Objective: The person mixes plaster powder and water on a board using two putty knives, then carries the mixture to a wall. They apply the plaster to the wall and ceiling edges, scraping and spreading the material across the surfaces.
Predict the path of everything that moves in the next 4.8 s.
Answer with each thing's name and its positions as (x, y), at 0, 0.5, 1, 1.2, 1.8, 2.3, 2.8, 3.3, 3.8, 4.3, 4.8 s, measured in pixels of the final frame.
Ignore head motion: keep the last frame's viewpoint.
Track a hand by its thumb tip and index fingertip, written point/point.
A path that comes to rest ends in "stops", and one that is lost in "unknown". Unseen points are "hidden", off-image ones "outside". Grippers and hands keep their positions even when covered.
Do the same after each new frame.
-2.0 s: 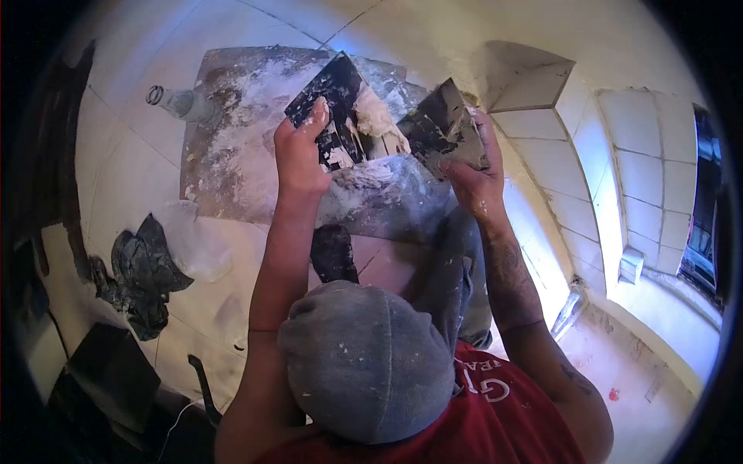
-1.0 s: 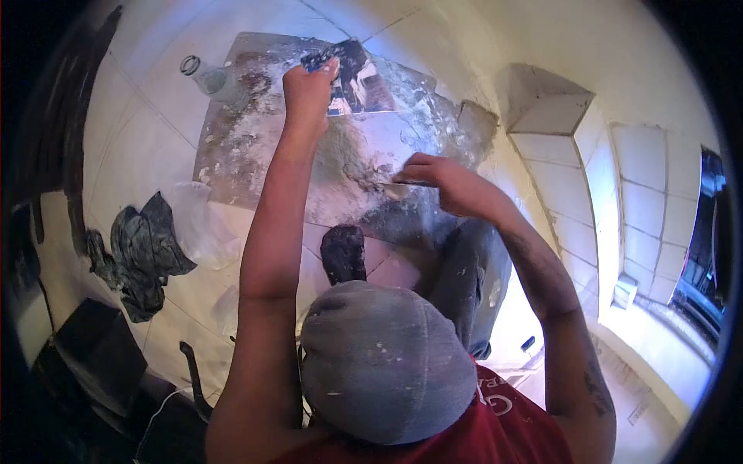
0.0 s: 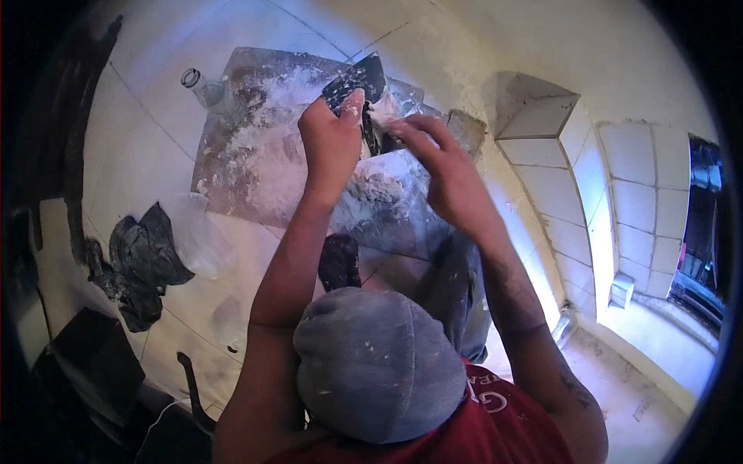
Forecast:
plaster-smeared steel putty knife: (392, 130) (582, 20) hidden hidden hidden hidden hidden (709, 278) hidden hidden hidden
right hand: (434, 172)/(396, 127) (620, 81)/(614, 8) unknown

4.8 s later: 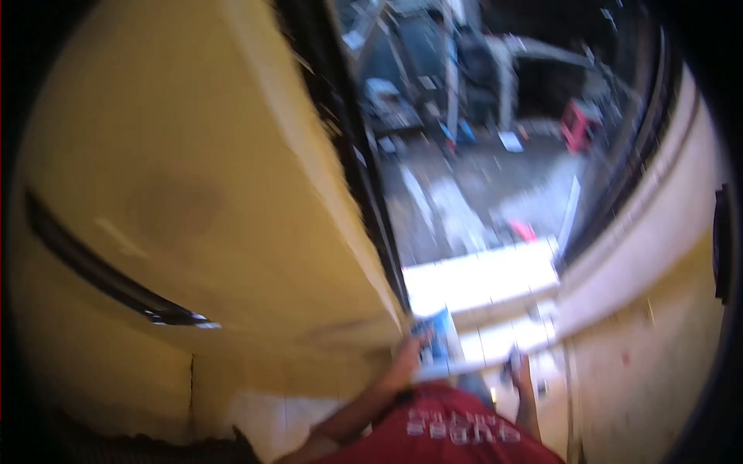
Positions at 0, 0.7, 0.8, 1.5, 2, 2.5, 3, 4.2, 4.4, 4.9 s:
black-edged steel putty knife: (437, 339) (472, 295) (470, 293) (387, 364) (353, 378) (353, 381) (352, 379) (392, 352) (405, 346) (378, 362)
plaster-smeared steel putty knife: (512, 364) (495, 319) (487, 319) (442, 318) (406, 305) (394, 303) (408, 315) (421, 340) (431, 363) (418, 318)
left hand: (431, 332)/(434, 331) (474, 293)/(470, 286) (471, 292)/(470, 286) (381, 358)/(386, 355) (345, 374)/(349, 371) (345, 376)/(350, 375) (344, 374)/(349, 372) (381, 347)/(385, 339) (399, 343)/(402, 336) (359, 352)/(374, 349)
right hand: (510, 361)/(514, 351) (503, 339)/(493, 317) (499, 340)/(486, 319) (445, 328)/(442, 303) (412, 317)/(402, 296) (400, 315)/(394, 294) (411, 325)/(405, 305) (429, 356)/(426, 331) (433, 373)/(425, 349) (419, 325)/(417, 305)

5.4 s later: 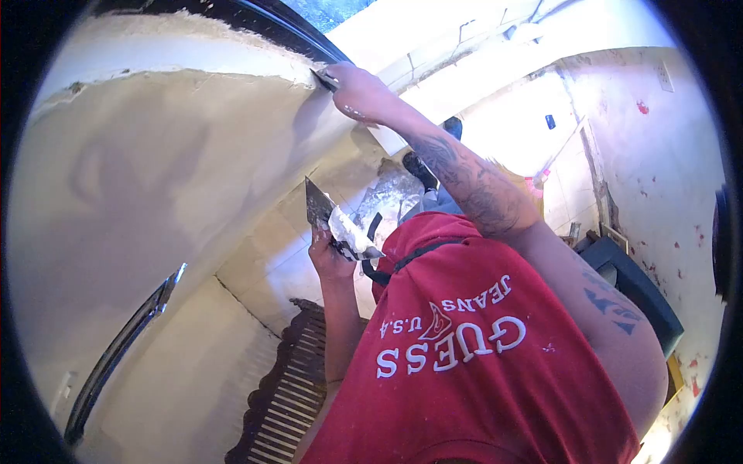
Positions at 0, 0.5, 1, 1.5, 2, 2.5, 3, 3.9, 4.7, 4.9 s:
black-edged steel putty knife: (334, 223) (335, 220) (333, 224) (337, 222) (347, 194) (410, 115) (425, 87) (337, 228) (330, 224) (345, 179)
plaster-smeared steel putty knife: (326, 80) (321, 89) (353, 99) (331, 94) (415, 90) (480, 134) (517, 128) (339, 99) (370, 95) (400, 156)
left hand: (323, 231)/(322, 206) (316, 227)/(320, 201) (316, 232)/(317, 206) (319, 231)/(320, 205) (323, 202)/(320, 179) (394, 112)/(393, 92) (419, 78)/(412, 68) (326, 234)/(319, 218) (322, 230)/(315, 213) (337, 187)/(331, 173)
right hand: (344, 96)/(329, 81) (322, 84)/(298, 57) (347, 89)/(332, 80) (321, 84)/(302, 62) (476, 111)/(414, 36) (487, 157)/(465, 118) (539, 150)/(521, 109) (358, 117)/(332, 81) (380, 117)/(370, 73) (421, 177)/(393, 132)

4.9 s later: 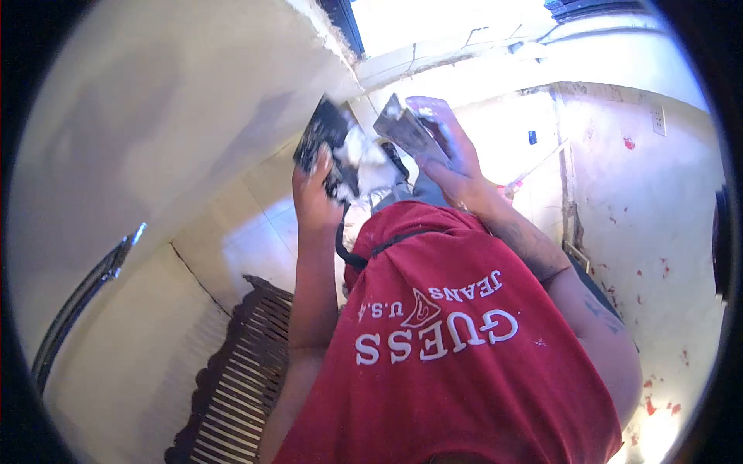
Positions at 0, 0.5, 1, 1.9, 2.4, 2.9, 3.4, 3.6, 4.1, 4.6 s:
black-edged steel putty knife: (337, 148) (374, 154) (346, 187) (345, 189) (340, 177) (373, 127) (415, 197) (401, 204) (369, 218) (356, 212)
plaster-smeared steel putty knife: (409, 131) (436, 84) (380, 76) (363, 70) (464, 73) (436, 152) (377, 48) (345, 36) (346, 37) (428, 123)
left hand: (328, 155)/(323, 140) (342, 157)/(356, 124) (323, 189)/(329, 157) (331, 198)/(325, 168) (324, 188)/(317, 165) (355, 132)/(352, 110) (390, 197)/(407, 172) (383, 204)/(394, 184) (339, 222)/(359, 206) (345, 228)/(332, 201)
right hand: (424, 157)/(408, 105) (441, 100)/(425, 69) (385, 77)/(368, 47) (356, 51)/(350, 46) (516, 72)/(468, 9) (448, 169)/(425, 139) (390, 69)/(366, 31) (362, 59)/(340, 21) (366, 63)/(345, 15) (470, 140)/(430, 85)

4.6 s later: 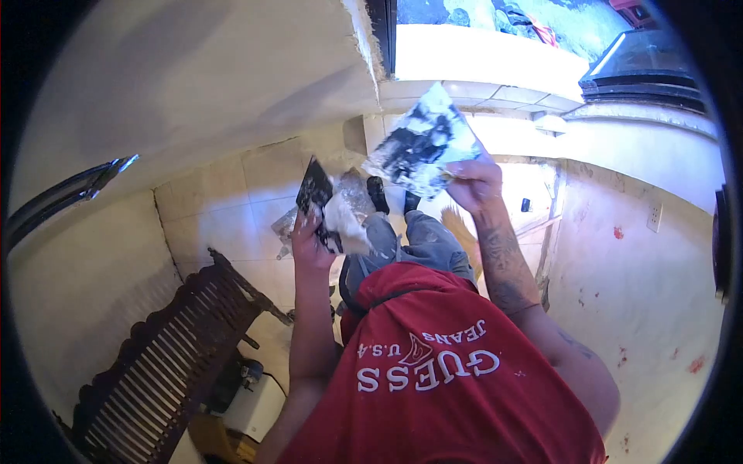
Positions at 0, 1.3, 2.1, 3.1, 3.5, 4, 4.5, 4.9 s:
black-edged steel putty knife: (331, 209) (396, 225) (289, 273) (296, 298) (298, 297) (305, 292) (317, 279) (332, 258)
plaster-smeared steel putty knife: (424, 143) hidden (284, 258) (292, 295) (294, 294) (300, 287) (319, 247) (470, 198)
clear glass bottle: hidden (275, 247) (275, 247) (252, 273) (264, 280) stops
left hand: (315, 220)/(312, 192) (383, 222)/(393, 197) (291, 279)/(291, 274) (302, 303)/(300, 300) (302, 302)/(302, 298) (304, 296)/(309, 292) (313, 283)/(314, 272) (320, 264)/(314, 245)
right hand: (457, 168)/(438, 110) (452, 216)/(450, 183) (280, 256)/(273, 245) (262, 281)/(252, 276) (271, 286)/(266, 283) (295, 250)/(304, 244) (318, 252)/(326, 244) (473, 209)/(464, 180)

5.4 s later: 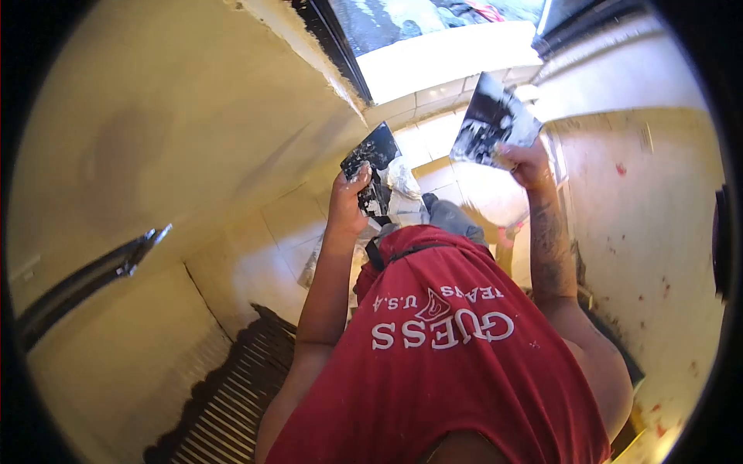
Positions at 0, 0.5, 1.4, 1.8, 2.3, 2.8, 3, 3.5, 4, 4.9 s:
black-edged steel putty knife: (381, 169) (377, 155) (351, 190) (349, 139) (328, 150) (328, 141) (324, 143) (323, 144) (325, 143) (449, 91)
plaster-smeared steel putty knife: (493, 123) (474, 175) (418, 138) (430, 138) (430, 152) (426, 150) (422, 154) (410, 169) (462, 147) (518, 130)
left hand: (368, 171)/(366, 155) (366, 151)/(374, 140) (340, 191)/(338, 175) (339, 136)/(338, 126) (316, 144)/(317, 136) (314, 139)/(313, 130) (312, 141)/(311, 133) (317, 143)/(312, 134) (313, 138)/(310, 133) (448, 88)/(446, 82)
right hand: (502, 150)/(494, 105) (469, 199)/(481, 159) (430, 147)/(427, 115) (433, 158)/(448, 113) (434, 171)/(450, 141) (429, 170)/(448, 132) (426, 175)/(446, 134) (413, 192)/(422, 144) (468, 167)/(457, 128) (528, 150)/(516, 117)

